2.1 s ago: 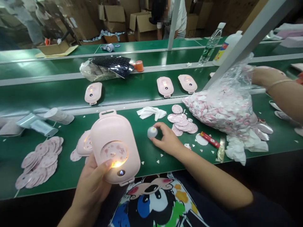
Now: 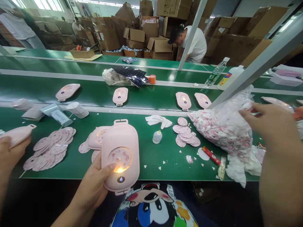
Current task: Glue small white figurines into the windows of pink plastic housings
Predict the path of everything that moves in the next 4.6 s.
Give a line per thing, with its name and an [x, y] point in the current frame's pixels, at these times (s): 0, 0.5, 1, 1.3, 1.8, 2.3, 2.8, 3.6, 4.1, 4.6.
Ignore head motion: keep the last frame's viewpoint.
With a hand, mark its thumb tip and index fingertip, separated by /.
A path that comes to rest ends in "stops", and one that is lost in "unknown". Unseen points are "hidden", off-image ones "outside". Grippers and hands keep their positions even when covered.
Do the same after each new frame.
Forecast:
pink plastic housing: [121, 156] [131, 153] [130, 153] [131, 152] [132, 151] [131, 152] [132, 151] [131, 152] stops
small white figurine: hidden [174, 150] [173, 153] [175, 148] [172, 152] [175, 146] [177, 150] [178, 152] [178, 152] [180, 156]
left hand: [120, 160]/[116, 150] [129, 159]/[126, 143] [128, 159]/[125, 145] [131, 158]/[127, 144] [130, 157]/[127, 145] [130, 158]/[128, 146] [130, 157]/[127, 142] stops
right hand: [239, 110]/[249, 116] [170, 155]/[168, 145] [170, 154]/[167, 154] [173, 152]/[170, 143] [167, 154]/[164, 149] [174, 152]/[172, 140] [178, 153]/[176, 149] [179, 153]/[178, 151] [182, 156]/[177, 150] [182, 157]/[182, 156]

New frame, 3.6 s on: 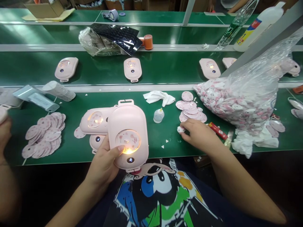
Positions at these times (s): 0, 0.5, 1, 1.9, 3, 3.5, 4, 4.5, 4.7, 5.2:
pink plastic housing: [128, 136] [128, 137] [128, 137] [132, 139] [147, 140] [148, 142] [148, 143] [145, 142] [144, 142] [143, 142]
small white figurine: [181, 130] [181, 130] [183, 133] [181, 130] [146, 144] [146, 145] [143, 151] [140, 151] [141, 151] [143, 149]
left hand: [127, 143]/[122, 127] [126, 144]/[120, 125] [126, 144]/[122, 127] [128, 146]/[125, 130] [144, 152]/[143, 136] [145, 153]/[142, 137] [144, 155]/[141, 137] [144, 154]/[138, 133] [143, 152]/[138, 132] [141, 154]/[137, 134]
right hand: [182, 131]/[180, 129] [185, 134]/[179, 128] [185, 135]/[185, 134] [181, 133]/[182, 129] [155, 151]/[149, 152] [154, 150]/[148, 152] [155, 153]/[146, 148] [151, 153]/[147, 151] [154, 152]/[149, 144] [151, 152]/[159, 117]

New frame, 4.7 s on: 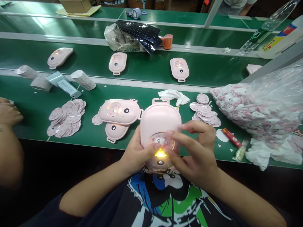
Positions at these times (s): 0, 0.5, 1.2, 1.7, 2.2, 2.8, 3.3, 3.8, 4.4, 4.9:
small white figurine: [160, 141] [160, 140] [160, 140] [160, 141] [158, 141] [161, 140] [163, 142] [160, 144] [158, 134] [163, 135]
left hand: [160, 143]/[154, 125] [158, 144]/[153, 126] [158, 147]/[152, 126] [161, 148]/[154, 126] [160, 145]/[154, 126] [156, 143]/[154, 119] [161, 149]/[157, 127] [162, 150]/[154, 129] [155, 140]/[153, 119] [158, 145]/[156, 122]
right hand: [171, 144]/[170, 134] [167, 144]/[178, 112] [168, 144]/[178, 112] [168, 144]/[178, 112] [167, 146]/[179, 112] [169, 142]/[179, 112] [172, 144]/[178, 114] [169, 150]/[182, 115] [165, 146]/[174, 116] [169, 146]/[177, 115]

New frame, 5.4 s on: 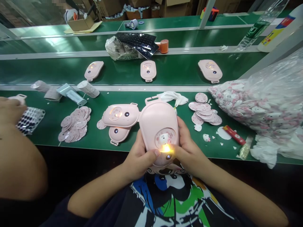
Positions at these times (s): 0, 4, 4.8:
pink plastic housing: [159, 132] [148, 70] [160, 71]
pink plastic housing: [148, 70] [148, 70] [195, 34]
small white figurine: [164, 138] [147, 74] [152, 72]
left hand: [158, 149]/[153, 126] [146, 66]/[144, 67] [175, 55]/[174, 57]

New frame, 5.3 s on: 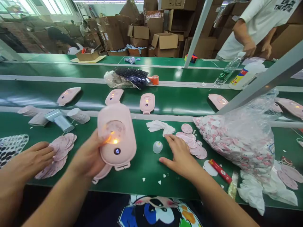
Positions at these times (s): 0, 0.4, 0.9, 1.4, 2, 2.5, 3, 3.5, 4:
pink plastic housing: [117, 136] [131, 157] [129, 160] [129, 166] [123, 172] [127, 172] [126, 179] [127, 178] [129, 176]
clear glue squeeze bottle: [158, 147] [158, 147] [158, 147] [158, 147] [160, 161] outside outside outside outside
left hand: [115, 134]/[115, 124] [126, 159]/[126, 145] [121, 166]/[121, 144] [121, 175]/[124, 150] [113, 185]/[115, 155] [117, 206]/[118, 164] [115, 214]/[117, 169] [116, 213]/[117, 171] [117, 212]/[120, 167]
right hand: [164, 155]/[165, 138] [166, 148]/[167, 135] [188, 140]/[185, 141] [181, 149]/[180, 141] [159, 171]/[156, 156] outside/[154, 219] outside/[152, 222] outside/[155, 226] outside/[155, 223]

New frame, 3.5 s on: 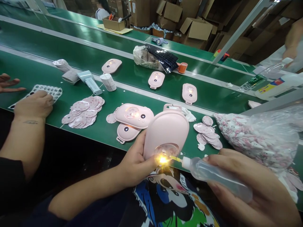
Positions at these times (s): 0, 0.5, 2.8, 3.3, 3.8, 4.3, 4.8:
pink plastic housing: [166, 137] [167, 137] [150, 137] [153, 140] [155, 141] [153, 145] [159, 148]
clear glue squeeze bottle: [217, 177] [217, 175] [178, 125] stops
left hand: [165, 156]/[161, 128] [166, 155]/[160, 128] [153, 140]/[142, 121] [157, 143]/[142, 120] [159, 143]/[147, 123] [157, 148]/[147, 127] [163, 149]/[154, 128]
right hand: [215, 179]/[206, 168] [215, 178]/[206, 166] [274, 117]/[271, 120] unknown

